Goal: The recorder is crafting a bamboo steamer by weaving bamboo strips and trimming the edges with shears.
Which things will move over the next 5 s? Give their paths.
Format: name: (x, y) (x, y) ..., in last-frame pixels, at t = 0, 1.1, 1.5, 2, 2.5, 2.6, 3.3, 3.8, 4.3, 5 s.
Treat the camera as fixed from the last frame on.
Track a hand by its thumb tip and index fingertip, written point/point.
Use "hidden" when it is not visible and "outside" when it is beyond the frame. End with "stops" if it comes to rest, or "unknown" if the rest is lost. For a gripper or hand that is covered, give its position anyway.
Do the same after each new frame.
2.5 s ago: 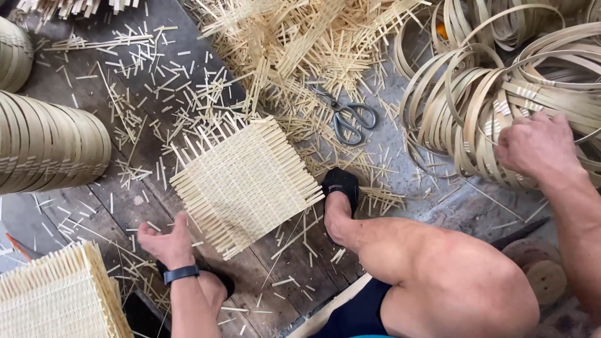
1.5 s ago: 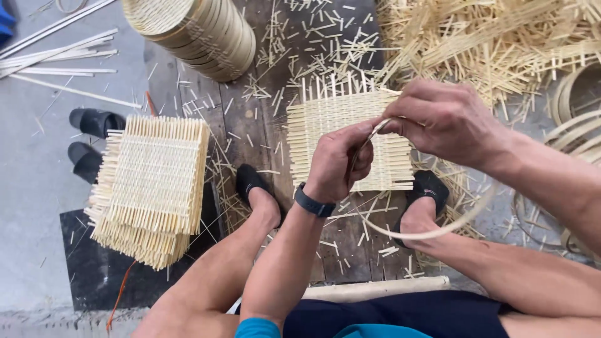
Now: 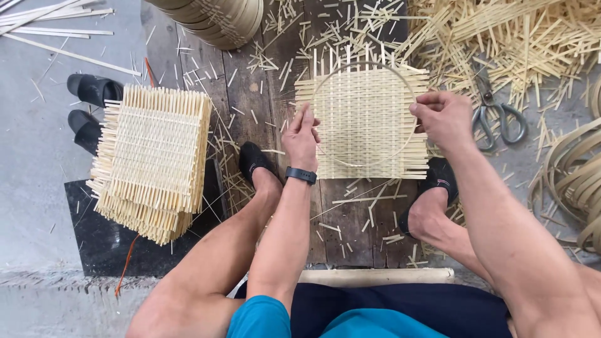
woven bamboo mat: (362, 120) (362, 120) (362, 120) (362, 120) (364, 101) (354, 121) (359, 118) (358, 126) (353, 124) (365, 113)
bamboo hoop: (364, 115) (364, 127) (363, 127) (363, 133) (363, 121) (361, 124) (360, 120) (358, 126) (353, 124) (365, 110)
left hand: (307, 112)/(307, 103) (318, 133)/(313, 127) (319, 138)/(314, 130) (328, 116)/(320, 110) (346, 83)/(345, 83) (347, 87)/(345, 89) (347, 75)/(340, 86) (343, 74)/(338, 83) (311, 102)/(309, 105) (362, 93)/(356, 75)
right hand: (408, 109)/(412, 103) (406, 116)/(411, 113) (407, 118)/(414, 114) (348, 147)/(364, 113) (344, 154)/(340, 118) (349, 117)/(351, 95) (368, 69)/(371, 83) (365, 69)/(372, 82) (316, 82)/(335, 88) (512, 96)/(532, 90)

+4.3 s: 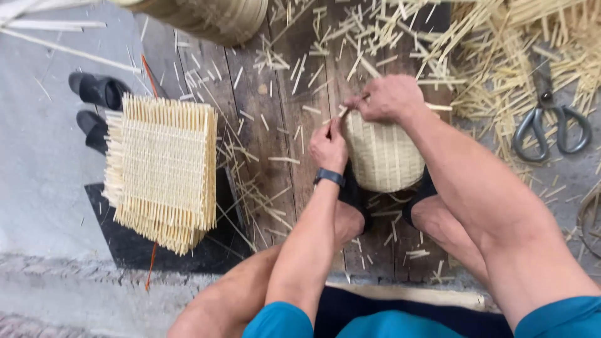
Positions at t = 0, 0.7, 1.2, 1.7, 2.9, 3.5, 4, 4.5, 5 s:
woven bamboo mat: (383, 150) (397, 143) (406, 122) (441, 105) (429, 130) (434, 123) (422, 128) stops
bamboo hoop: (383, 148) (399, 145) hidden hidden hidden hidden hidden hidden hidden
large metal shears: (547, 105) (547, 105) (526, 109) (525, 130) (485, 132) (474, 117) (474, 119) (479, 122) (475, 120)
round wooden stool: hidden hidden (389, 131) (425, 111) (427, 134) (433, 131) (427, 137) stops
left hand: (335, 120)/(333, 120) (396, 127)/(389, 102) (382, 161)/(385, 149) (433, 130)/(397, 76) (447, 154)/(426, 106) (428, 163)/(445, 110) (418, 159)/(449, 130) (447, 151)/(426, 120) (439, 154)/(401, 104)
right hand: (341, 105)/(364, 106) outside (514, 143)/(554, 121) (499, 158)/(510, 159) (499, 138)/(524, 135) (485, 131)/(514, 122) (496, 129)/(514, 120) (495, 128)/(514, 126) (493, 138)/(509, 124)

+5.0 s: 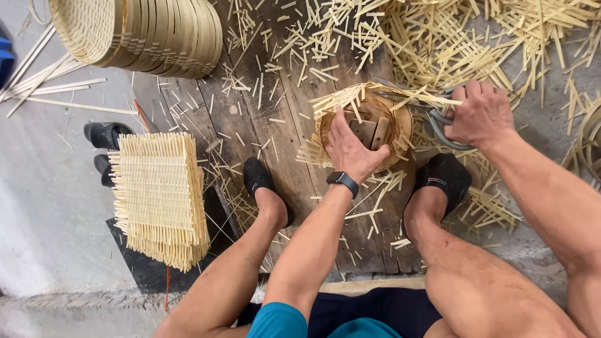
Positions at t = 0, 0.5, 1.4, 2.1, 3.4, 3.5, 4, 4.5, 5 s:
woven bamboo mat: (364, 122) (364, 124) (370, 130) (368, 139) (371, 139) (370, 140) (367, 138) (364, 140) (368, 143)
large metal shears: (430, 103) (426, 105) (417, 100) (470, 130) (437, 123) (439, 124) (434, 114) (432, 107) (423, 116)
round wooden stool: (368, 130) (370, 133) (368, 137) (365, 140) (371, 141) (370, 142) (367, 140) (364, 140) (369, 144)
left hand: (384, 146)/(337, 106) (379, 156)/(348, 102) (363, 166)/(381, 116) (383, 138)/(330, 70) (401, 141)/(351, 112) (399, 142)/(352, 112) (394, 154)/(361, 114) (383, 166)/(372, 117) (382, 174)/(383, 128)
right hand: (450, 118)/(465, 101) (438, 115)/(466, 98) (449, 94)/(456, 84) (462, 145)/(477, 147) (450, 142)/(474, 123) (462, 133)/(477, 123) (458, 120)/(470, 113) (441, 122)/(474, 99) (437, 129)/(463, 114)

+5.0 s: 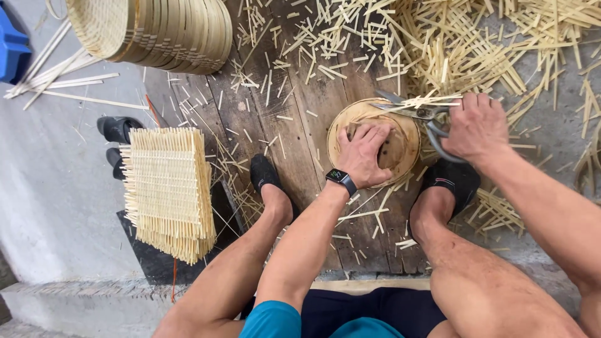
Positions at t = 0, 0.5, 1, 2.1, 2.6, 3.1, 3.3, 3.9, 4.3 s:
woven bamboo mat: (374, 141) (373, 143) (377, 146) (380, 152) (380, 145) (380, 142) (376, 148) (397, 109) (386, 133)
bamboo hoop: hidden hidden (377, 146) (380, 152) (380, 145) (380, 142) (376, 148) (397, 106) (388, 130)
large metal shears: (430, 115) (426, 108) (502, 89) stops
round wooden stool: (374, 142) (373, 145) (375, 147) (380, 152) (379, 143) (380, 140) (376, 146) (405, 122) (386, 146)
left hand: (387, 172)/(389, 126) (378, 179)/(396, 136) (359, 106)/(348, 98) (342, 146)/(342, 147) (356, 171)/(361, 168) (367, 174)/(368, 167) (358, 177)/(360, 172) (365, 122)/(365, 113) (379, 127)/(375, 112)
right hand: (444, 128)/(470, 113) (442, 117)/(465, 100) (481, 116)/(521, 88) (420, 150)/(423, 153) (413, 159)/(414, 166) (410, 165)/(406, 160) (415, 158)/(413, 157) (405, 122)/(424, 109) (364, 156)/(376, 137)

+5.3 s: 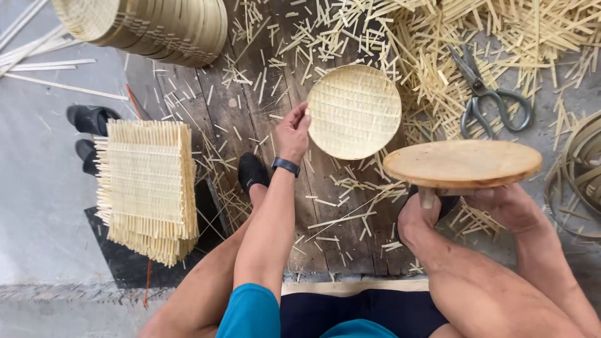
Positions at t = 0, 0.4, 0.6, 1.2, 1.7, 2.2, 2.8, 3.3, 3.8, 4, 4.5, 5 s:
woven bamboo mat: (353, 112) (348, 112) (345, 84) (74, 9) (66, 7) (97, 3) stops
bamboo hoop: (353, 112) (348, 112) (345, 84) (74, 9) (66, 7) (97, 3) stops
round wooden stool: (462, 166) (462, 169) (452, 170) (389, 146) (408, 148) (379, 147) (352, 127) (352, 127) hidden hidden hidden hidden
woven bamboo mat: (146, 182) (146, 182) (146, 182) (146, 182) (146, 182) (146, 182) (158, 182) (231, 143) (367, 124) (361, 117) (356, 118) (368, 135)
left hand: (306, 113)/(309, 103) (395, 131)/(375, 105) (360, 133)/(361, 114) (115, 49)/(131, 36) (111, 42)/(109, 24) (133, 62)/(113, 32) (194, 191)/(174, 191) (230, 175)/(230, 170) (311, 144)/(276, 127) (314, 146)/(312, 139) (322, 138)/(298, 123) (341, 112)/(328, 93)
right hand: (482, 192)/(467, 170) (481, 196)/(472, 177) (463, 200)/(457, 171) (412, 195)/(414, 152) (456, 163)/(443, 160) (422, 163)/(411, 156) (407, 167)/(401, 166) (428, 124)/(414, 130) (401, 132)/(403, 120) (409, 129)/(414, 120) outside unknown

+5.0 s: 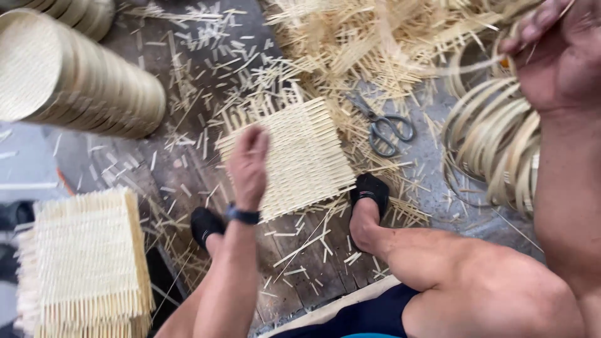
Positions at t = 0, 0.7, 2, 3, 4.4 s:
bamboo hoop: hidden (308, 175) (274, 175) (291, 161) (290, 162)
left hand: (261, 136)/(248, 126) (245, 146)/(264, 145) (203, 152)/(223, 162) (254, 172)/(247, 167) (249, 173)/(247, 180)

